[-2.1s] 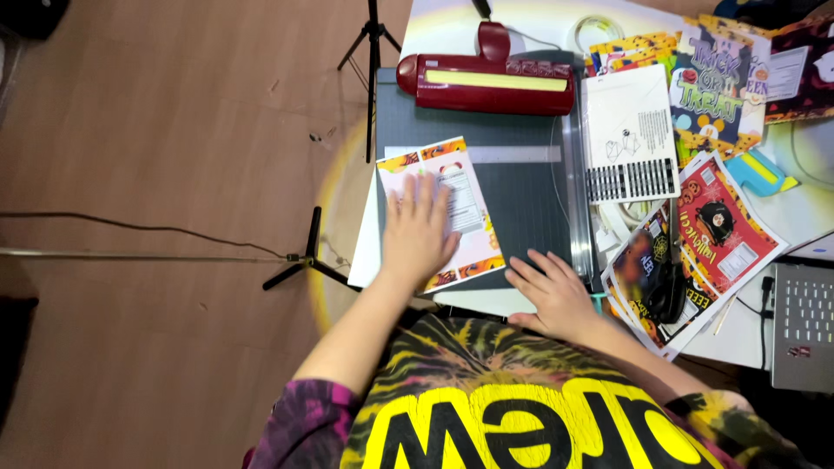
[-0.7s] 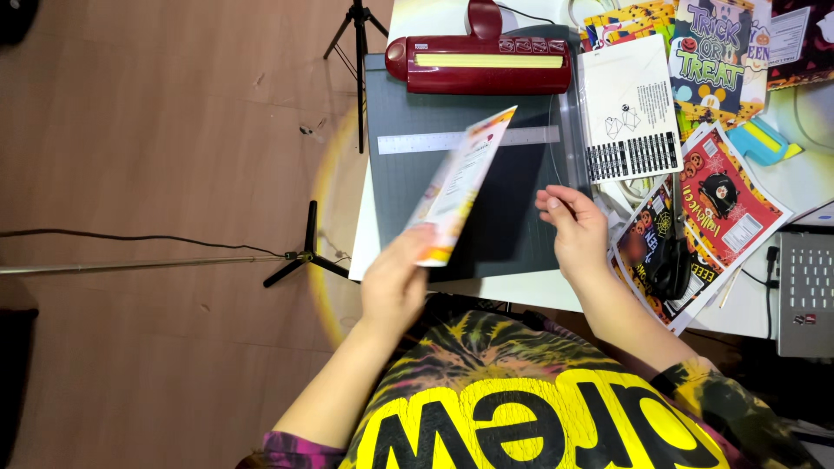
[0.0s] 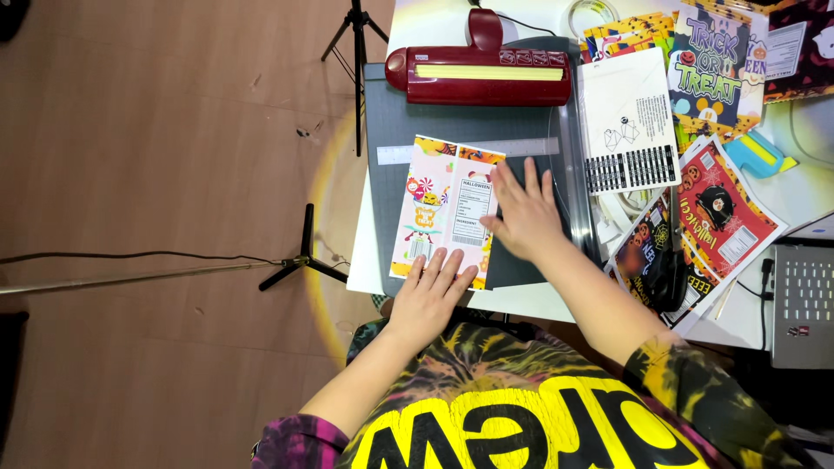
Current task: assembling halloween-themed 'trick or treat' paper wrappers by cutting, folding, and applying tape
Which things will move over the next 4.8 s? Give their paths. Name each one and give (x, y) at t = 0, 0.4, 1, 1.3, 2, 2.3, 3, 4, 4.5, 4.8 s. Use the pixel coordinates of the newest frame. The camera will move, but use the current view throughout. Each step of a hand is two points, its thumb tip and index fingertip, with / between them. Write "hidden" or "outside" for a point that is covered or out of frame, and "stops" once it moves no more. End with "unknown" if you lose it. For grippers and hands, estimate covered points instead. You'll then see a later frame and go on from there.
pink trick-or-treat paper wrapper: (447, 212) (453, 211) (455, 213) (454, 212) (464, 215) (521, 218) (474, 224) (480, 203) (506, 196) (511, 194)
dark red sealer with yellow strip: (482, 74) (482, 74) (482, 74) (482, 74) (482, 74) (482, 74) (482, 74) (479, 74) (465, 77) (462, 81)
left hand: (453, 286)/(475, 267) (457, 267)/(437, 220) (454, 257)/(470, 229) (442, 243)/(449, 214) (456, 203)/(443, 132) (479, 216)/(483, 209) (501, 247)/(511, 222) (452, 111)/(461, 48) (457, 120)/(454, 58) (556, 216)/(559, 164)
right hand: (477, 220)/(493, 171) (459, 242)/(485, 202) (485, 233)/(485, 208) (452, 238)/(463, 215) (532, 247)/(525, 241) (603, 222)/(590, 227) (587, 250)/(591, 238) (528, 254)/(529, 234) (551, 244)/(559, 228) (576, 259)/(589, 235)

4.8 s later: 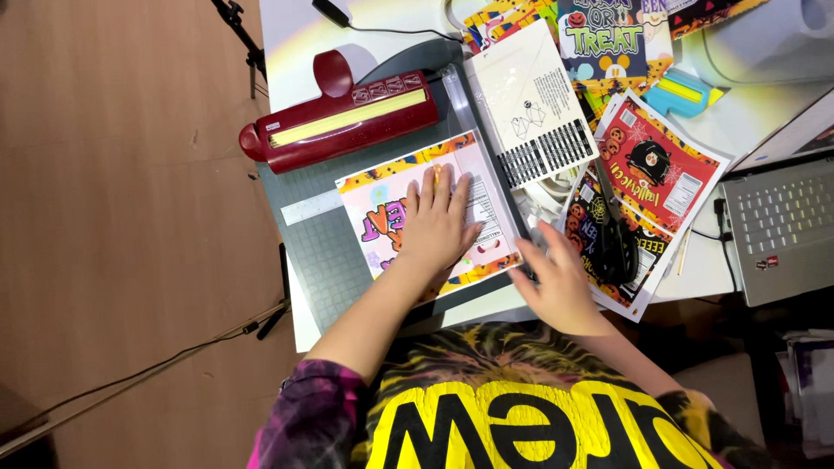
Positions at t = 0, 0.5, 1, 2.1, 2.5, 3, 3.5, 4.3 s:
paper cutter blade arm with teal handle: (517, 224) (536, 255) (604, 250) (584, 226) stops
left hand: (479, 228)/(466, 176) (480, 226)/(459, 176) (488, 223)/(463, 173) (481, 211)/(460, 163) stops
right hand: (510, 267)/(515, 241) (550, 338)/(561, 297) (691, 343)/(642, 280) (477, 127)/(481, 127) (478, 129)/(480, 129) (474, 130)/(474, 130) (485, 148)/(489, 137) (510, 247)/(505, 229)

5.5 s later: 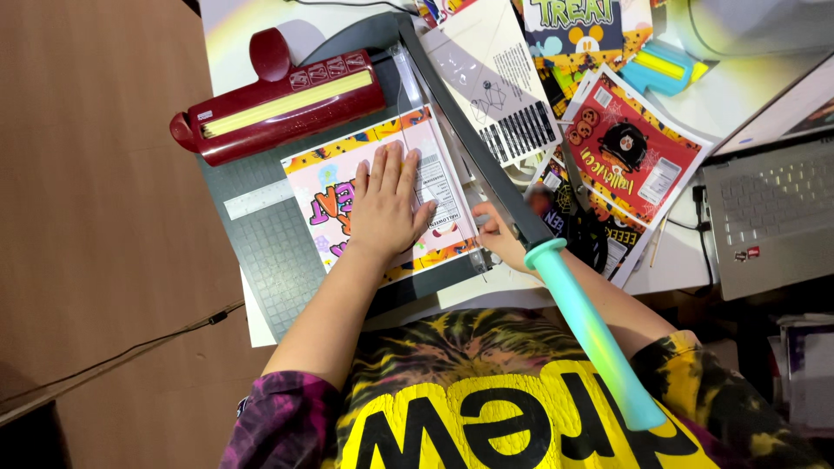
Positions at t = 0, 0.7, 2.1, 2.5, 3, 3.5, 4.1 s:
paper cutter blade arm with teal handle: (526, 221) (526, 221) (526, 221) (526, 221) (526, 221) (526, 221) (504, 245)
right hand: (478, 239)/(473, 217) (444, 164)/(439, 148) (442, 148)/(446, 144) (477, 230)/(477, 220) (484, 239)/(470, 206) (572, 240)/(535, 200) (544, 333)/(539, 297)

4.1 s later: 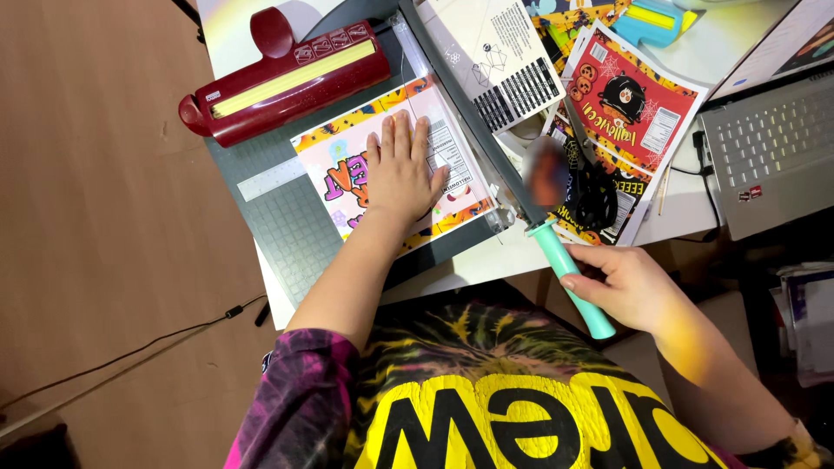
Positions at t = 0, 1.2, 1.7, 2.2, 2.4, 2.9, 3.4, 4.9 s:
paper cutter blade arm with teal handle: (521, 198) (527, 193) (555, 148) (555, 148) (555, 148) (555, 148) (555, 148) (509, 210)
left hand: (447, 167)/(422, 118) (446, 170)/(421, 120) (445, 171)/(422, 120) (445, 171)/(422, 119) (446, 171)/(423, 118) (451, 170)/(443, 127) (463, 165)/(441, 131) (461, 168)/(440, 120)
right hand: (568, 281)/(559, 248) (576, 277)/(572, 239) (498, 135)/(500, 119) (433, 90)/(431, 83) (434, 93)/(431, 87) (437, 81)/(429, 81) (438, 84)/(431, 80) (545, 259)/(532, 252)

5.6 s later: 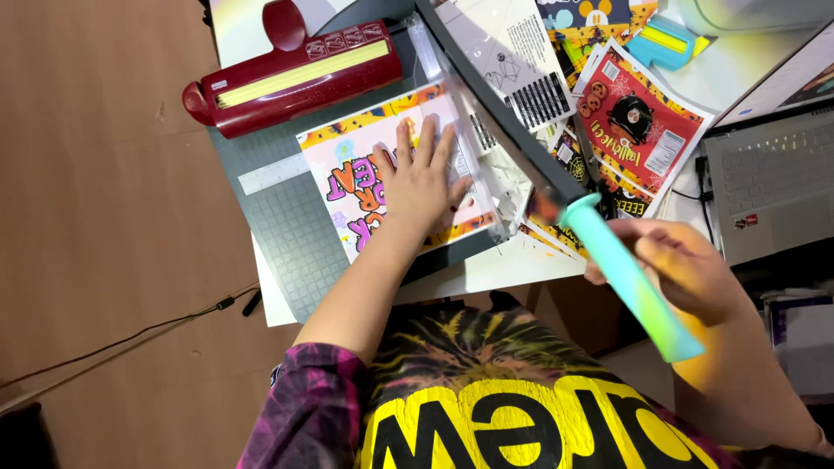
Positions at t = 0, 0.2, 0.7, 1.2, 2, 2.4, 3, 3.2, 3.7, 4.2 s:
pink trick-or-treat paper wrapper: (396, 177) (393, 194) (377, 228) (318, 206) (337, 237) (350, 230) (350, 235) (344, 239) (345, 229) (347, 227)
left hand: (471, 179)/(449, 128) (469, 235)/(442, 176) (385, 291)/(397, 260) (261, 269)/(267, 253) (215, 251)/(243, 225) (307, 239)/(310, 213) (351, 265)/(321, 223) (336, 288)/(294, 242) (292, 264)/(269, 221) (292, 258)/(268, 217)
right hand: (640, 246)/(597, 232) (563, 229)/(543, 221) (506, 208)/(501, 192) (553, 190)/(574, 179) (382, 273)/(381, 247) (383, 266)/(386, 242) (326, 235)/(319, 186) (356, 204)/(341, 165) (380, 209)/(384, 163) (378, 213)/(383, 161)

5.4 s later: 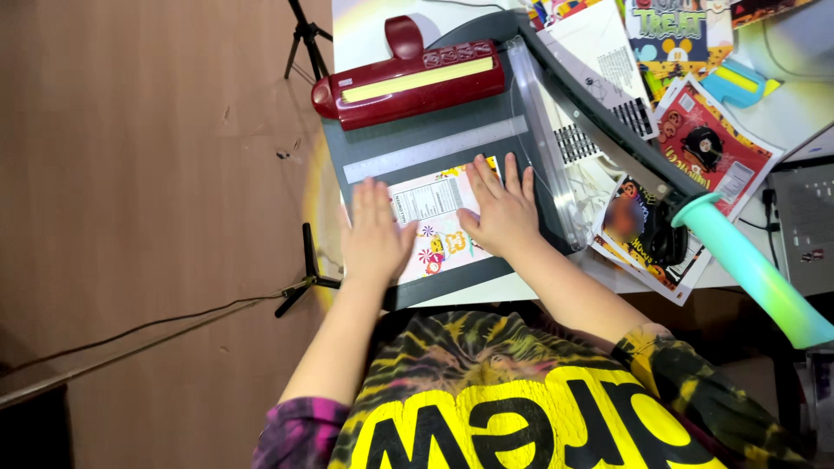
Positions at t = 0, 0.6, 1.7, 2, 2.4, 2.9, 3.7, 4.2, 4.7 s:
pink trick-or-treat paper wrapper: (430, 221) (435, 227) (432, 226) (443, 221) (455, 209) (456, 214) (452, 205) (450, 199) (450, 199)
paper cutter blade arm with teal handle: (672, 180) (668, 178) (577, 227) (586, 227) stops
flat white package with black instructions: (596, 76) (596, 76) (596, 76) (596, 76) (596, 76) (596, 76) (596, 76) (588, 80) (641, 81)
stack of red and black Halloween sheets: (685, 185) (685, 185) (685, 185) (685, 185) (685, 185) (685, 185) (726, 176) (738, 170) (738, 170)
left hand: (418, 221)/(381, 183) (385, 203)/(368, 168) (490, 266)/(482, 226) (480, 278)/(490, 243) (489, 275)/(473, 232) (475, 300)/(473, 236) (474, 287)/(474, 241) (460, 281)/(477, 243) (467, 280)/(485, 240)
right hand: (462, 214)/(470, 165) (737, 190)/(718, 182) (591, 297)/(597, 270) (587, 270)/(591, 251) (485, 269)/(483, 249) (606, 254)/(597, 217) (622, 225)/(627, 203) (640, 120)/(659, 115) (713, 116)/(711, 109)

